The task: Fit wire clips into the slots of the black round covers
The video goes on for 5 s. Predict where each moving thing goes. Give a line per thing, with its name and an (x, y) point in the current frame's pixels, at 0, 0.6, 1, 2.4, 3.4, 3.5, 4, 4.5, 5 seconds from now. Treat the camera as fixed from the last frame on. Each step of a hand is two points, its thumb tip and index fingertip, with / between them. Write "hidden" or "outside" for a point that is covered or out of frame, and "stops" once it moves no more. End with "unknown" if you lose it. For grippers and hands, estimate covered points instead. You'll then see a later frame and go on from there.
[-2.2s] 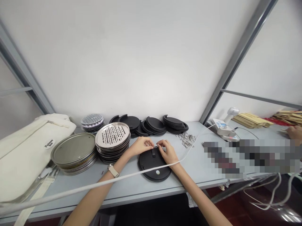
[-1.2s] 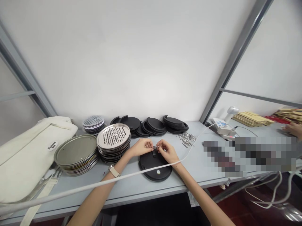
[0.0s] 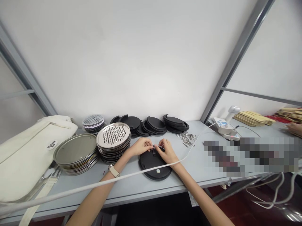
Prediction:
left hand: (155, 147)/(152, 149) (155, 146)/(153, 148) (155, 149)/(153, 147) (165, 158)/(165, 155) (155, 143)/(158, 143) (154, 143)/(158, 143) (155, 142)/(159, 142) (153, 143)/(155, 144) (151, 146)/(152, 148)
right hand: (156, 145)/(159, 147) (155, 144)/(157, 148) (155, 146)/(158, 148) (165, 145)/(160, 143) (158, 144)/(157, 142) (157, 145)/(157, 142) (158, 144)/(158, 141) (161, 144)/(159, 142) (159, 145)/(157, 145)

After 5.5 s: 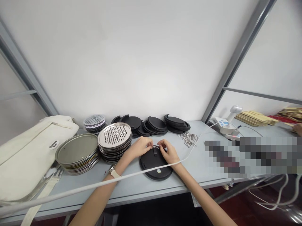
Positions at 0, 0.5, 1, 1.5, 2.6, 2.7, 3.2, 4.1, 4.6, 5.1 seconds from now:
metal wire clip: (156, 146) (155, 147) (154, 146) (154, 147) (154, 147) (153, 147) (153, 147) (151, 140) (153, 140) (152, 145)
left hand: (151, 147)/(153, 148) (151, 148)/(153, 148) (152, 147)/(153, 148) (152, 147)/(154, 147) (153, 149)/(152, 149) (153, 148)/(152, 148) (151, 148)/(151, 149) (150, 143)/(152, 141) (152, 143)/(153, 142) (152, 148)/(152, 147)
right hand: (161, 146)/(158, 145) (161, 146)/(157, 146) (156, 147)/(155, 148) (158, 148)/(156, 148) (158, 146)/(153, 148) (157, 146)/(152, 147) (156, 154)/(159, 149) (151, 146)/(148, 141) (156, 140)/(153, 139) (154, 142)/(153, 144)

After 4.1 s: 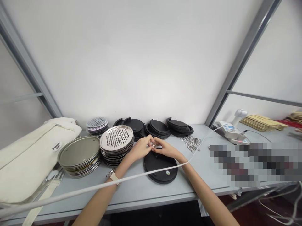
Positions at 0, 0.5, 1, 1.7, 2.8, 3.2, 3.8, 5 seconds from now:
metal wire clip: (153, 144) (156, 143) (155, 148) (154, 150) stops
left hand: (153, 147)/(154, 144) (154, 146)/(155, 146) (155, 152)/(154, 151) stops
right hand: (153, 149)/(150, 144) (159, 144)/(156, 142) (157, 146)/(155, 147) (156, 148)/(155, 149) (155, 145)/(158, 150) stops

